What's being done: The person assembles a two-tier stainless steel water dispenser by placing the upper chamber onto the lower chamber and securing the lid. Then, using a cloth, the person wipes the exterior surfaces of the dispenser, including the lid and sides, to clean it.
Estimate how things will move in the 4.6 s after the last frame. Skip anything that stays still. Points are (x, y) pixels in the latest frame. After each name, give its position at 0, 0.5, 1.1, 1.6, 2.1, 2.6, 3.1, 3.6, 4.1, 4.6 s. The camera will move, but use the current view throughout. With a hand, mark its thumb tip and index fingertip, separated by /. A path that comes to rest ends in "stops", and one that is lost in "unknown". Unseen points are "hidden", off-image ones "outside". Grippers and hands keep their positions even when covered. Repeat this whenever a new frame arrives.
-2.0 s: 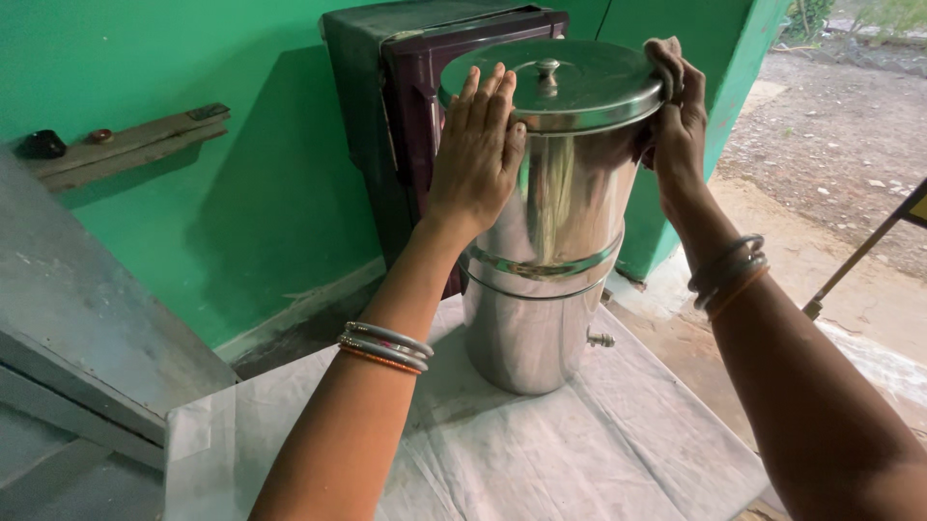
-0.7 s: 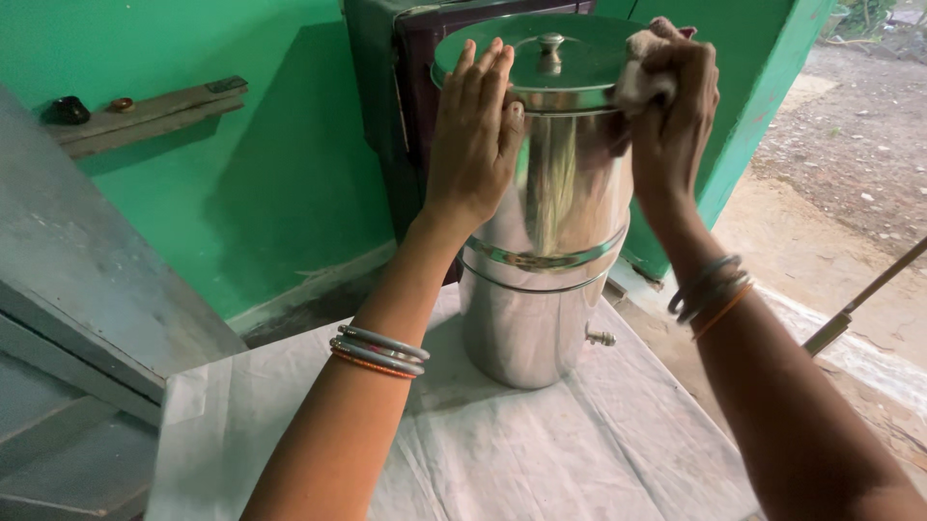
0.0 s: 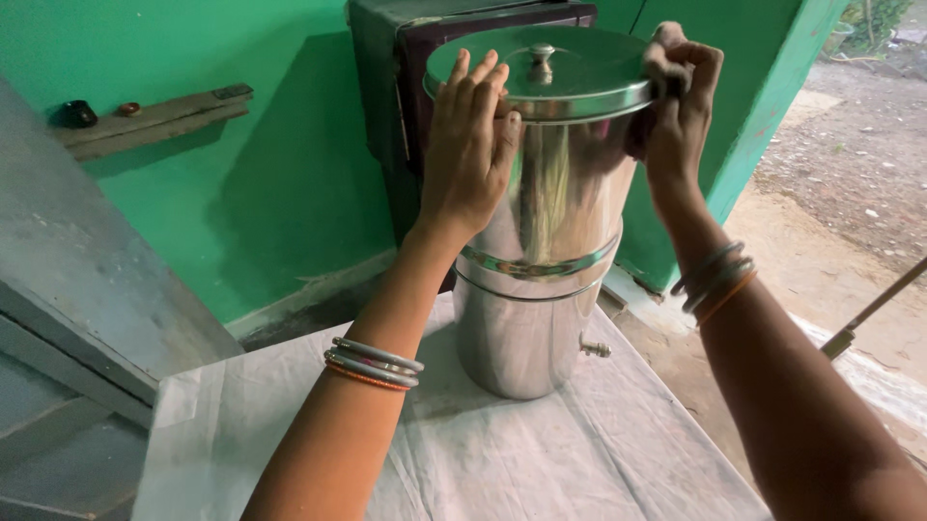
small pinkish-brown cloth: (663, 61) (631, 167) (616, 173) (598, 168) (576, 172) (563, 180) (631, 182) (601, 231) (558, 185) (587, 107)
left hand: (512, 112)/(502, 67) (509, 110)/(498, 59) (505, 119)/(504, 66) (467, 126)/(460, 62) (465, 128)/(459, 63) (484, 137)/(463, 66) (484, 136)/(460, 64) (484, 134)/(462, 63) (478, 127)/(468, 66) (476, 124)/(470, 70)
right hand: (670, 76)/(671, 54) (624, 187)/(648, 147) (609, 199)/(640, 150) (584, 193)/(630, 134) (565, 213)/(593, 158) (545, 224)/(582, 178) (623, 200)/(645, 173) (587, 244)/(632, 207) (558, 236)/(558, 177) (580, 128)/(584, 101)

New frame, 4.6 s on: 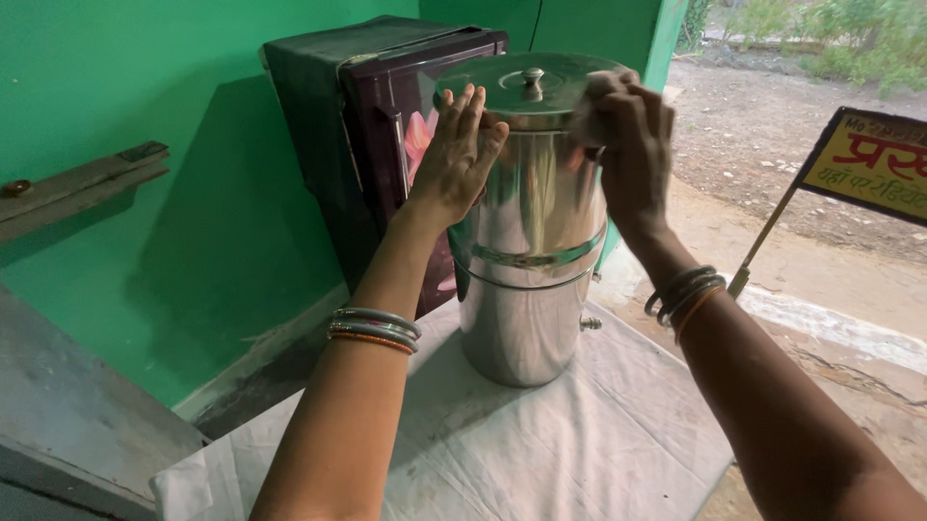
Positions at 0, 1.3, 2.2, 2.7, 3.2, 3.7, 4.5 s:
small pinkish-brown cloth: (595, 104) (558, 120) (457, 110) (564, 120) (547, 118) (580, 91) (578, 68)
left hand: (502, 132)/(475, 89) (497, 132)/(476, 90) (433, 136)/(415, 87) (461, 134)/(441, 84) (485, 122)/(476, 91) (494, 127)/(476, 90) (506, 133)/(478, 88)
right hand: (590, 123)/(595, 99) (573, 117)/(560, 119) (472, 92)/(461, 97) (571, 118)/(560, 121) (570, 112)/(556, 106) (597, 99)/(571, 94) (581, 73)/(566, 76)

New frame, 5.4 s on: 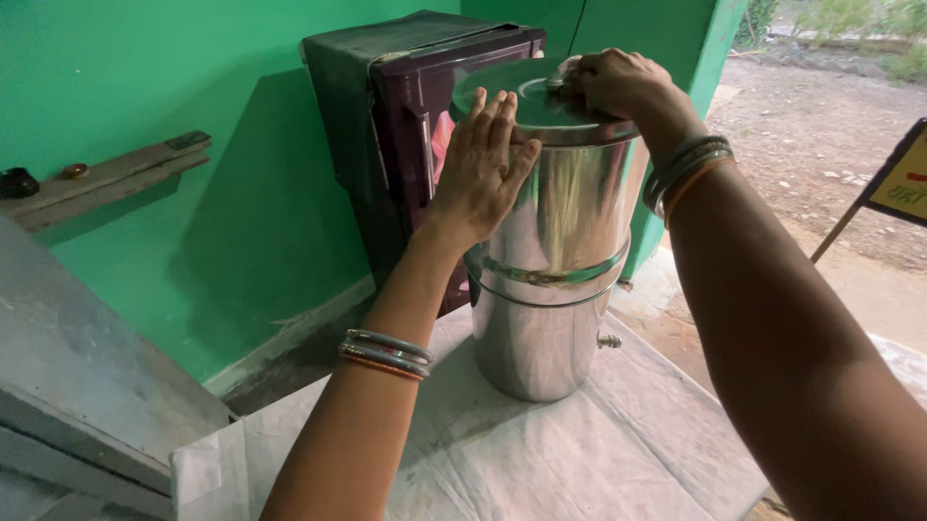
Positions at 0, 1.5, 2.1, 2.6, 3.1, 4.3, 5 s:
small pinkish-brown cloth: (577, 75) (600, 73) (511, 123) (440, 139) (463, 64) (504, 116) (511, 119)
left hand: (537, 147)/(507, 93) (539, 151)/(508, 88) (472, 165)/(451, 104) (448, 145)/(437, 113) (460, 57)/(430, 25) (493, 131)/(488, 102) (502, 152)/(498, 109)
right hand: (577, 74)/(579, 78) (624, 72)/(617, 83) (518, 150)/(511, 122) (466, 152)/(475, 126) (571, 99)/(573, 100) (583, 100)/(577, 68) (587, 98)/(583, 64)

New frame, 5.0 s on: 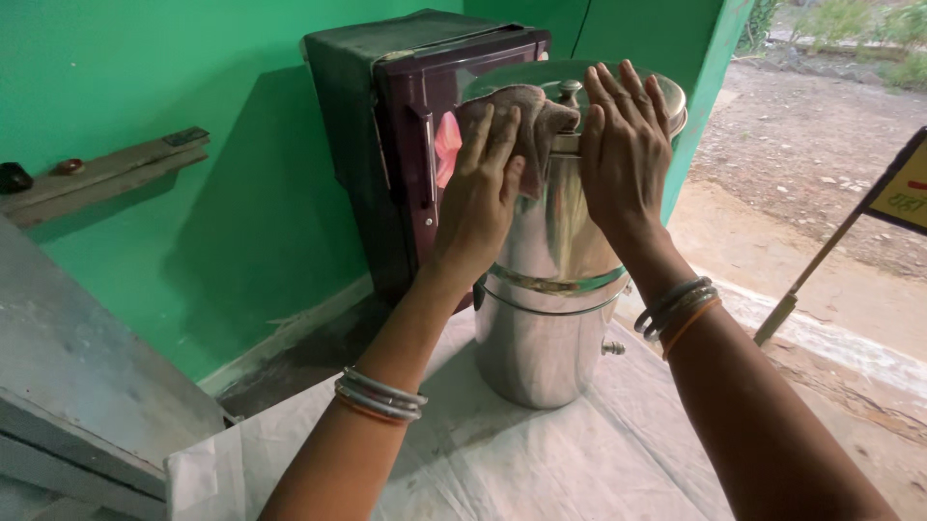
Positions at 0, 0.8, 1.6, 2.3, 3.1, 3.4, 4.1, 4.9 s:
small pinkish-brown cloth: (519, 124) (485, 130) (457, 201) (460, 193) (452, 202) (466, 139) (467, 145) (439, 129)
left hand: (509, 158)/(505, 115) (499, 168)/(473, 128) (479, 207)/(480, 194) (464, 176)/(470, 167) (481, 211)/(483, 203) (505, 193)/(469, 155) (496, 198)/(490, 179) (454, 130)/(467, 141)
right hand: (596, 105)/(591, 71) (592, 108)/(587, 74) (594, 106)/(587, 71) (591, 106)/(587, 71) (581, 114)/(590, 63) (568, 133)/(592, 64) (570, 163)/(598, 90) (562, 163)/(598, 86)

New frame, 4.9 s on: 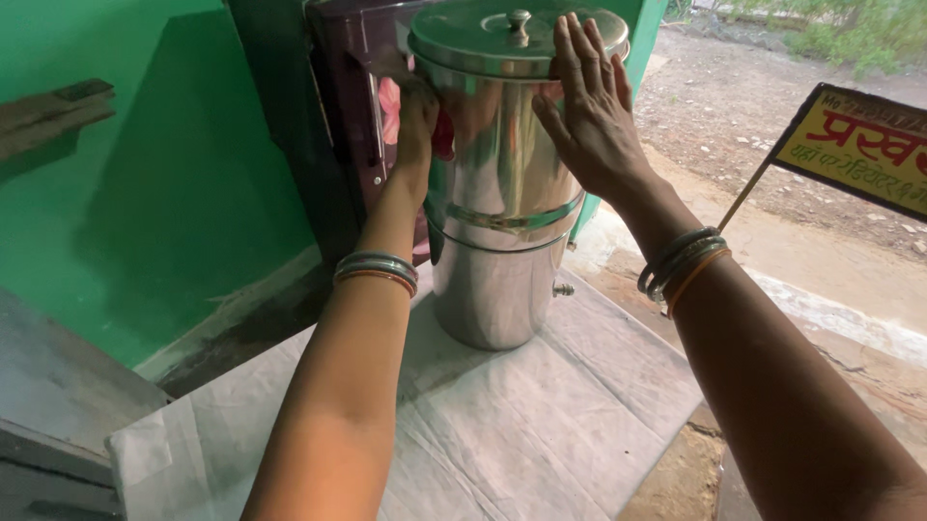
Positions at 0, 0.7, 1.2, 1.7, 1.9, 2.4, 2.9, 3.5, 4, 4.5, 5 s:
small pinkish-brown cloth: (401, 75) (421, 110) (420, 106) (424, 132) (444, 139) (447, 145) (460, 141) (492, 158) (497, 177) (519, 140) (591, 118)
left hand: (417, 76)/(430, 88) (430, 94)/(437, 92) (409, 95)/(418, 89) (432, 137)/(442, 127) (449, 155)/(438, 134) (446, 161)/(394, 90) (466, 147)/(440, 91) (416, 121)/(453, 37) (417, 127)/(453, 44) (428, 131)/(459, 47) (449, 139)/(464, 52)
right hand: (531, 102)/(563, 22) (505, 120)/(533, 33) (501, 123)/(536, 35) (513, 116)/(533, 35) (528, 123)/(533, 37) (490, 154)/(470, 91) (485, 157)/(491, 130) (499, 200)/(489, 160) (518, 196)/(484, 182) (522, 180)/(508, 149) (611, 118)/(608, 106)

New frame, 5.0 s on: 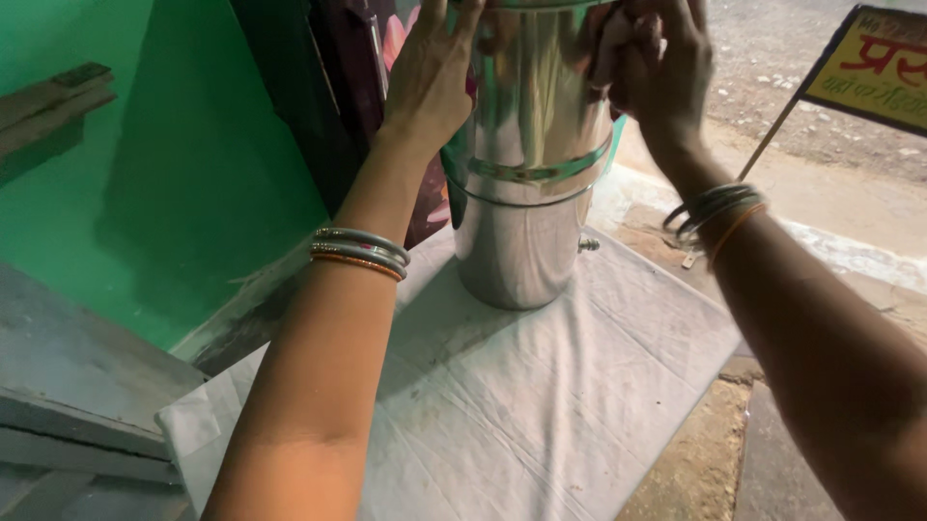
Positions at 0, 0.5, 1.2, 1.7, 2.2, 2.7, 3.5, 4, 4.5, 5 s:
small pinkish-brown cloth: (613, 49) (597, 49) (596, 47) (604, 88) (603, 124) (614, 65) (618, 47) (616, 89) (609, 92) (596, 113)
left hand: (460, 84)/outside (470, 82)/outside (514, 126)/(507, 34) (518, 129)/(517, 40) (504, 125)/(528, 34) (505, 132)/(537, 43) (504, 136)/(535, 51) (508, 135)/(532, 53) (503, 150)/(521, 67) (487, 153)/(505, 76)
right hand: (635, 47)/(632, 33) (612, 75)/(630, 35) (611, 52)/(618, 40) (610, 91)/(620, 68) (604, 124)/(627, 91) (642, 37)/(637, 26) (653, 6)/(640, 15) (649, 34)/(604, 73) (625, 80)/(626, 61) (592, 125)/(634, 88)

